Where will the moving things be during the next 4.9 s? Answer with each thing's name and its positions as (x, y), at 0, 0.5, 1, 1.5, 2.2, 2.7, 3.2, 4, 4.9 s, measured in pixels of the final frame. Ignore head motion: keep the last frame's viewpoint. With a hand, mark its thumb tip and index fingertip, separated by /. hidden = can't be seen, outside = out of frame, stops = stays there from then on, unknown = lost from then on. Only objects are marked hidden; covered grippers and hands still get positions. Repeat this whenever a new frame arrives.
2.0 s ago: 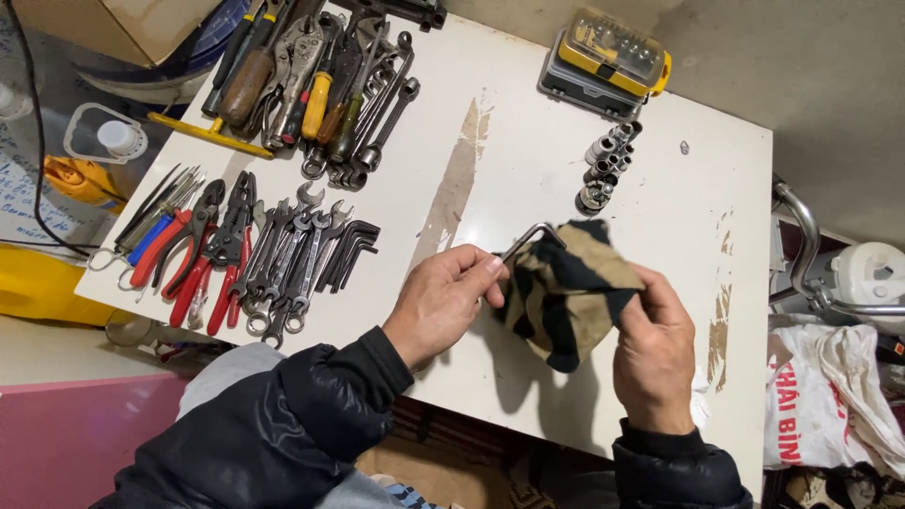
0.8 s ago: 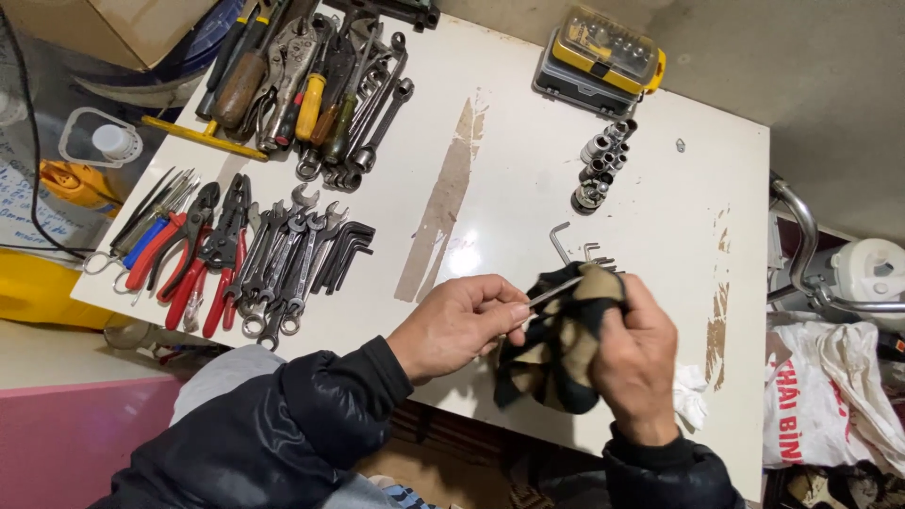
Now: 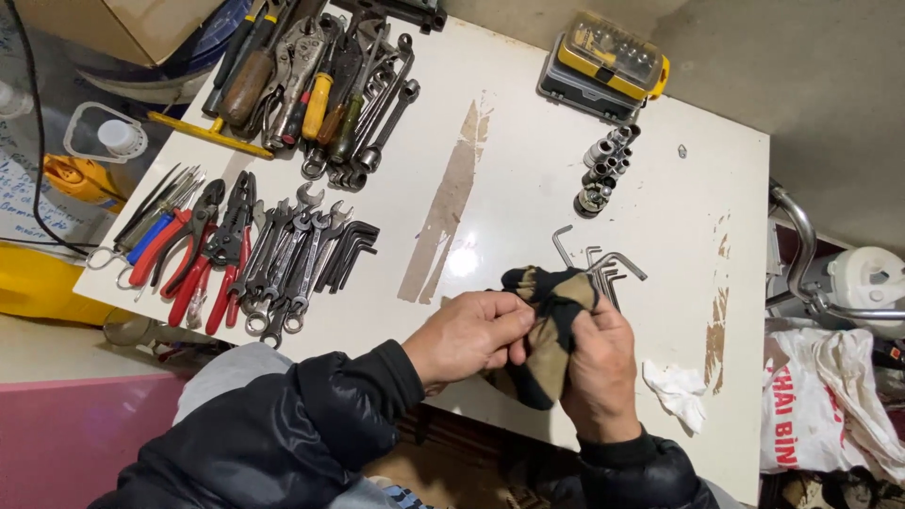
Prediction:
long silver hex key: (591, 269) (568, 319) (571, 313) (608, 271) (618, 271) (608, 268) (614, 275) (555, 307) (537, 277)
black and tan striped cloth: (547, 332) (588, 310) (599, 308) (551, 326) (559, 322) (553, 323) (555, 323) (571, 317) (597, 294)
left hand: (532, 317)/(531, 341) (541, 343)/(546, 363) (545, 347)/(548, 350) (527, 324)/(523, 331) (525, 325)/(525, 332) (528, 325)/(533, 338) (526, 332)/(531, 335) (526, 336)/(513, 338) (518, 297)/(519, 306)
right hand: (560, 303)/(551, 300) (618, 280)/(605, 266) (628, 288)/(621, 271) (568, 306)/(558, 295) (575, 304)/(566, 295) (562, 313)/(555, 315) (568, 319)/(563, 303) (594, 298)/(589, 286) (626, 290)/(617, 262)

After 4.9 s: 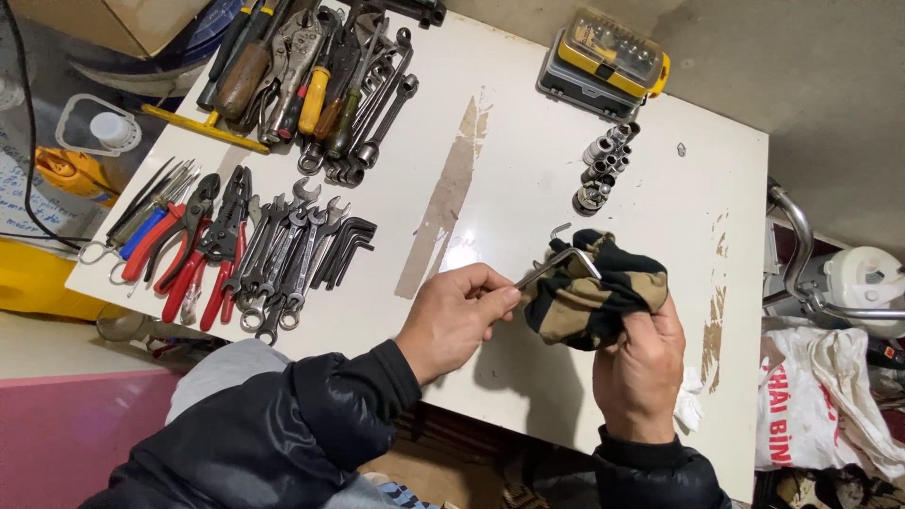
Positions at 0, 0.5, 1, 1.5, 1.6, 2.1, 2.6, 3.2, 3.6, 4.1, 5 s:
long silver hex key: (534, 274) (540, 294) (543, 287) (547, 311) (546, 319) (539, 318) (542, 336) (529, 324) (535, 331) (527, 296) (497, 277)
black and tan striped cloth: (594, 291) (564, 324) (574, 317) (576, 308) (581, 319) (579, 309) (592, 322) (578, 333) (583, 330) (571, 304) (542, 325)
left hand: (515, 295)/(516, 304) (521, 309)/(518, 317) (520, 305)/(527, 307) (535, 319)/(527, 325) (533, 323)/(520, 333) (533, 318)/(522, 328) (531, 332)/(515, 343) (535, 327)/(517, 329) (540, 329)/(529, 340) (520, 297)/(521, 302) (515, 297)/(484, 311)
right hand: (623, 288)/(614, 259) (589, 302)/(574, 299) (594, 301)/(589, 301) (586, 296)/(575, 271) (593, 303)/(585, 285) (574, 324)/(588, 277) (619, 292)/(606, 267) (577, 322)/(585, 291) (598, 317)/(599, 282) (584, 309)/(593, 263) (588, 319)/(583, 312)

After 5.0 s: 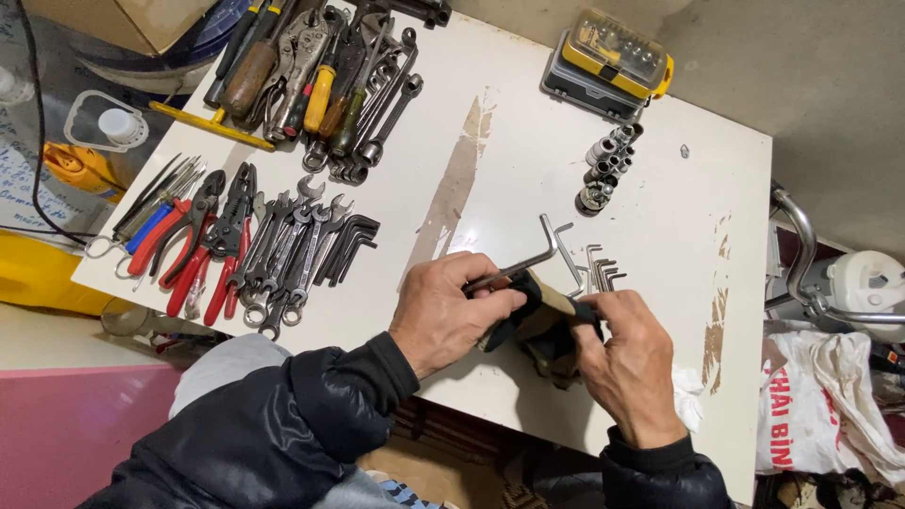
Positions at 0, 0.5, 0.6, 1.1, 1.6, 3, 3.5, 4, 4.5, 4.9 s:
long silver hex key: (498, 274) (522, 285) (523, 290) (529, 306) (526, 309) (535, 306) (542, 328) (535, 325) (536, 322) (547, 333)
black and tan striped cloth: (542, 322) (563, 308) (566, 295) (544, 296) (540, 300) (552, 278) (546, 294) (538, 292) (544, 290) (544, 303)
left hand: (516, 294)/(484, 307) (517, 287)/(505, 314) (518, 292)/(502, 321) (530, 307)/(511, 318) (526, 309)/(508, 315) (529, 307)/(524, 318) (539, 328)/(517, 344) (529, 321)/(499, 347) (527, 319)/(510, 341) (540, 333)/(529, 341)
right hand: (588, 317)/(583, 310) (616, 286)/(587, 277) (624, 288)/(586, 273) (575, 295)/(565, 291) (564, 304)/(557, 289) (585, 312)/(576, 286) (567, 298)/(577, 292) (568, 318)/(570, 312) (595, 303)/(600, 285) (595, 285)/(601, 277)

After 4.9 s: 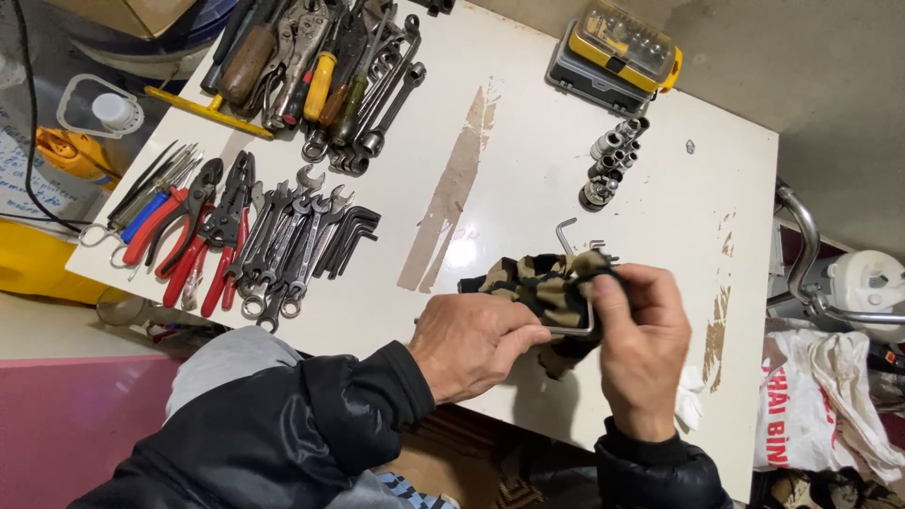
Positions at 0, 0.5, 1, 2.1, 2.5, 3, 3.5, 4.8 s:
long silver hex key: (552, 329) (545, 298) (516, 260) (544, 291) (542, 296) (532, 278) (531, 275) (541, 309)
black and tan striped cloth: (549, 298) (550, 281) (541, 338) (559, 303) (555, 320) (557, 303) (549, 321) (544, 327)
left hand: (545, 329)/(533, 337) (535, 298)/(531, 336) (511, 273)/(522, 289) (538, 307)/(547, 316) (534, 308)/(540, 325) (526, 291)/(537, 304) (523, 283)/(536, 307) (534, 314)/(543, 336)
right hand: (601, 282)/(608, 273) (582, 299)/(584, 278) (603, 294)/(608, 286) (599, 286)/(591, 265) (575, 298)/(580, 281) (592, 291)/(597, 269) (578, 301)/(577, 287) (563, 292)/(550, 300)

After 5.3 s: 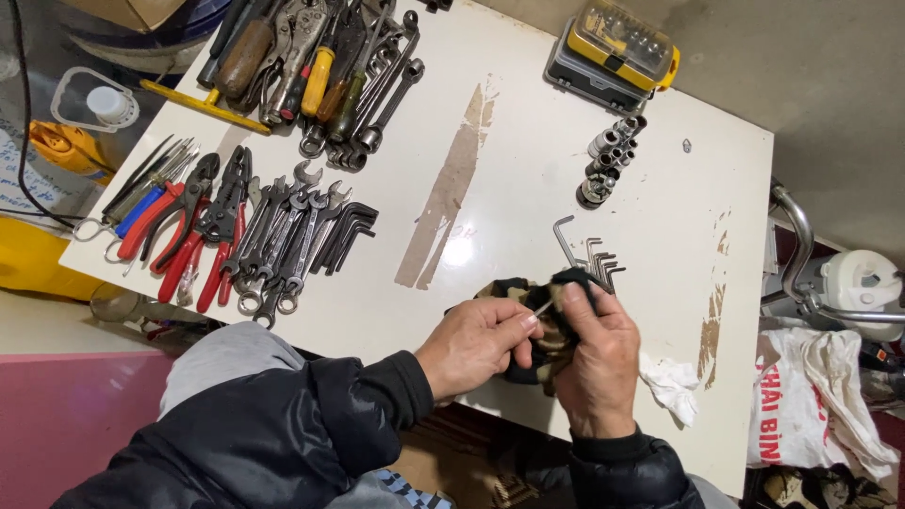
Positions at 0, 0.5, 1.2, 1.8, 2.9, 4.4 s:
long silver hex key: (542, 308) (551, 311) (559, 311) (550, 311) (565, 311) (556, 315)
black and tan striped cloth: (542, 322) (554, 327) (559, 328) (550, 333) (566, 331) (553, 326)
right hand: (569, 286)/(564, 280) (587, 281)/(580, 282) (601, 278)/(593, 285) (578, 295)/(575, 294) (620, 289)/(604, 290) (588, 299)/(580, 298)

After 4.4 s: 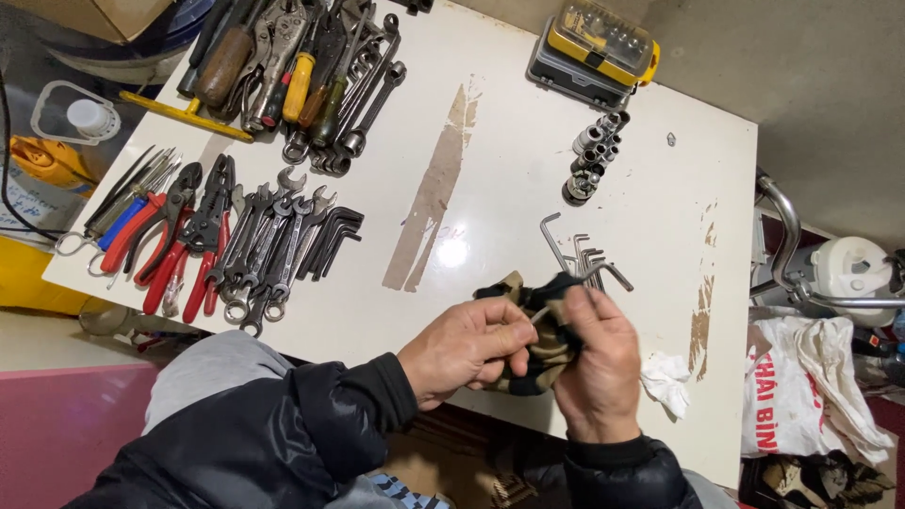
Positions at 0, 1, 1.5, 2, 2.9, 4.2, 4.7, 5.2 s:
long silver hex key: (543, 311) (543, 293) (535, 286) (542, 296) (557, 280) (569, 317) (542, 324) (497, 298)
black and tan striped cloth: (540, 322) (552, 316) (550, 328) (548, 322) (548, 334) (564, 355) (548, 355) (514, 345)
left hand: (531, 329)/(526, 343) (518, 320)/(513, 334) (513, 311)/(511, 327) (516, 320)/(512, 334) (545, 285)/(551, 306) (561, 318)/(556, 323) (537, 322)/(531, 323) (506, 298)/(501, 301)
right hand: (574, 295)/(567, 293) (608, 273)/(612, 271) (611, 286)/(617, 289) (603, 278)/(605, 266) (608, 283)/(602, 265) (627, 281)/(616, 276) (595, 287)/(588, 285) (526, 344)/(528, 317)

